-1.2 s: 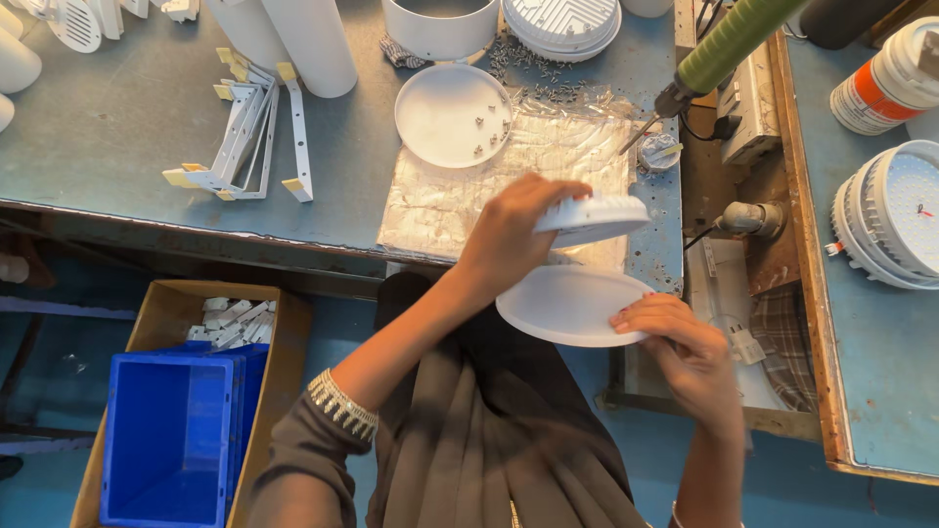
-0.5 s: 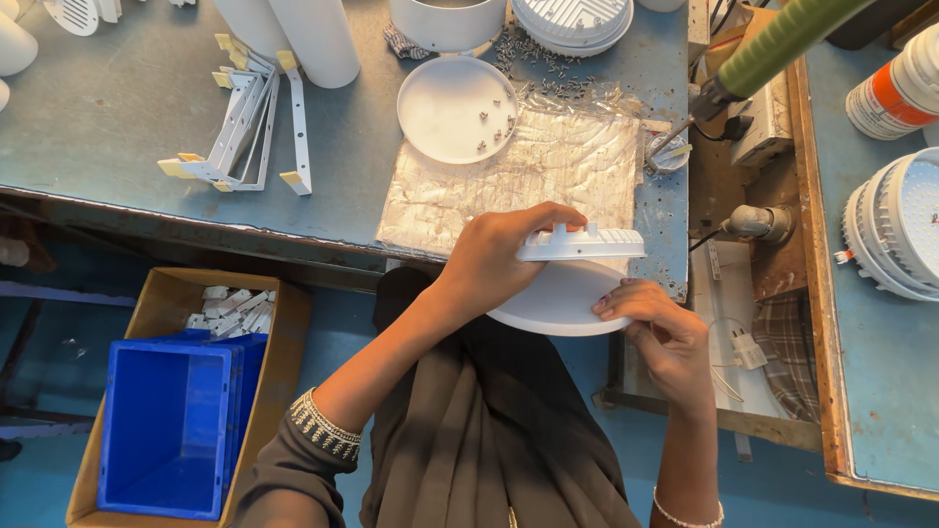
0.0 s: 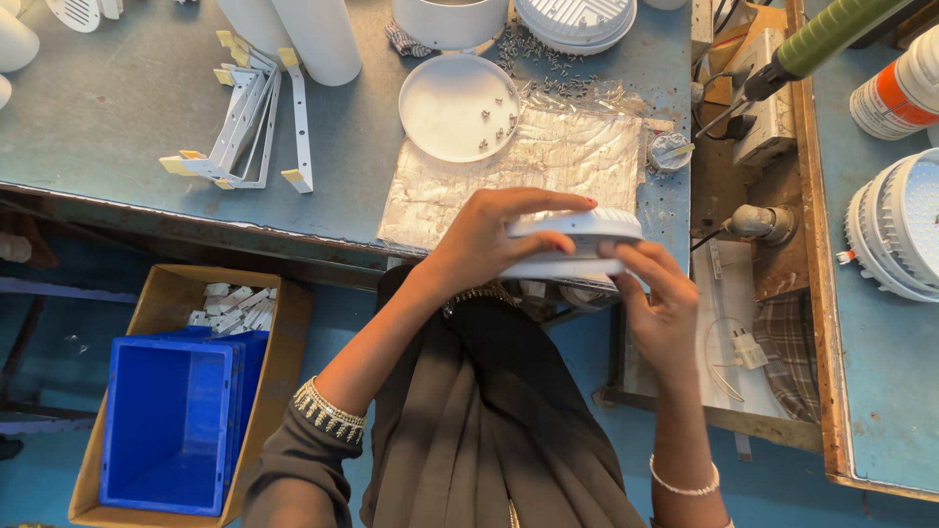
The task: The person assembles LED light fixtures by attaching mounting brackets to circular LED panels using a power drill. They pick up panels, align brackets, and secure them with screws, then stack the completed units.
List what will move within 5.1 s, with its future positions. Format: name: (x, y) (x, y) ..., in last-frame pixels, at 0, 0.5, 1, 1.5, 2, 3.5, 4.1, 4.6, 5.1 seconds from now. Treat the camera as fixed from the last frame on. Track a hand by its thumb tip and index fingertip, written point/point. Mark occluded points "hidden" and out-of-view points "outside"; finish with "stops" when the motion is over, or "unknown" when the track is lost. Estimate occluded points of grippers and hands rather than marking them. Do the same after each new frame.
white finned round LED panel: (572, 229) (573, 203) (564, 195) (553, 217) (581, 209) (565, 257) (563, 256) (540, 247) (532, 252)
white round diffuser cover: (563, 265) (576, 221) (565, 233) (556, 224) (581, 223) hidden hidden hidden hidden
left hand: (572, 253)/(588, 200) (579, 247)/(590, 180) (552, 212)/(563, 168) (507, 186)/(509, 152) (568, 235)/(577, 188) (567, 288)/(571, 247) (574, 284)/(572, 242) (539, 270)/(537, 231) (542, 279)/(540, 244)
right hand: (614, 275)/(611, 250) (595, 230)/(629, 201) (583, 242)/(630, 214) (603, 271)/(600, 246) (607, 250)/(643, 202) (585, 290)/(585, 245) (589, 281)/(586, 241) (601, 241)/(561, 218) (521, 126)/(519, 116)

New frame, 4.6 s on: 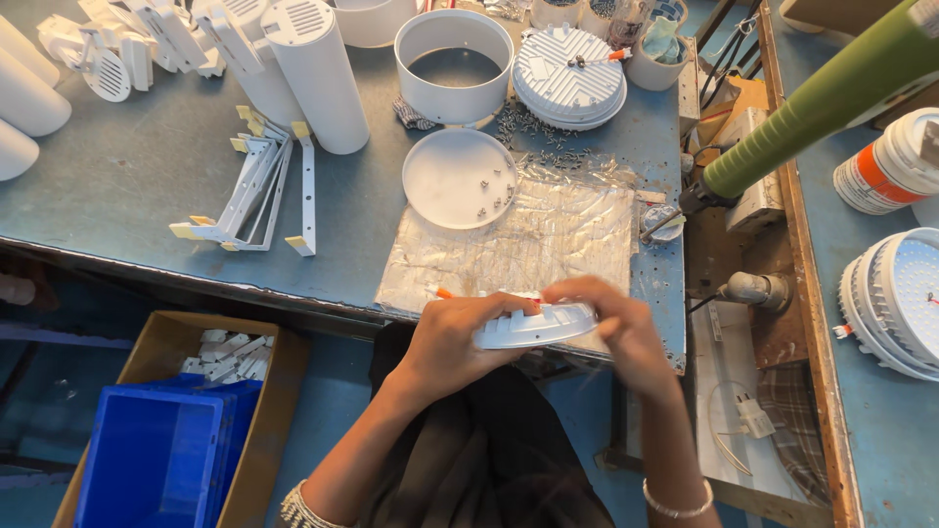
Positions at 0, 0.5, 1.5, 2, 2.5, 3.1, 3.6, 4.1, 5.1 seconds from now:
white finned round LED panel: (534, 323) (526, 329) (527, 330) (530, 330) (527, 329) (521, 333) (522, 333) (514, 334) (510, 340)
translucent round dish with screws: (459, 179) (459, 179) (438, 182) (427, 205) stops
white ring housing: (453, 67) (453, 67) (453, 67) (453, 67) (453, 67) (453, 67) (453, 67) (453, 67) (458, 2)
left hand: (533, 346)/(531, 308) (536, 356)/(534, 322) (535, 359)/(536, 322) (535, 359)/(541, 324) (532, 361)/(536, 323) (531, 364)/(536, 330) (527, 366)/(530, 330) (520, 369)/(521, 331) (527, 383)/(527, 349)
right hand: (594, 321)/(556, 292) (520, 192)/(518, 182) (503, 211)/(492, 196) (499, 219)/(489, 211) (504, 198)/(493, 174) (475, 157)/(461, 136) (490, 150)/(495, 142) (491, 143)/(501, 116) (475, 13)/(497, 6)

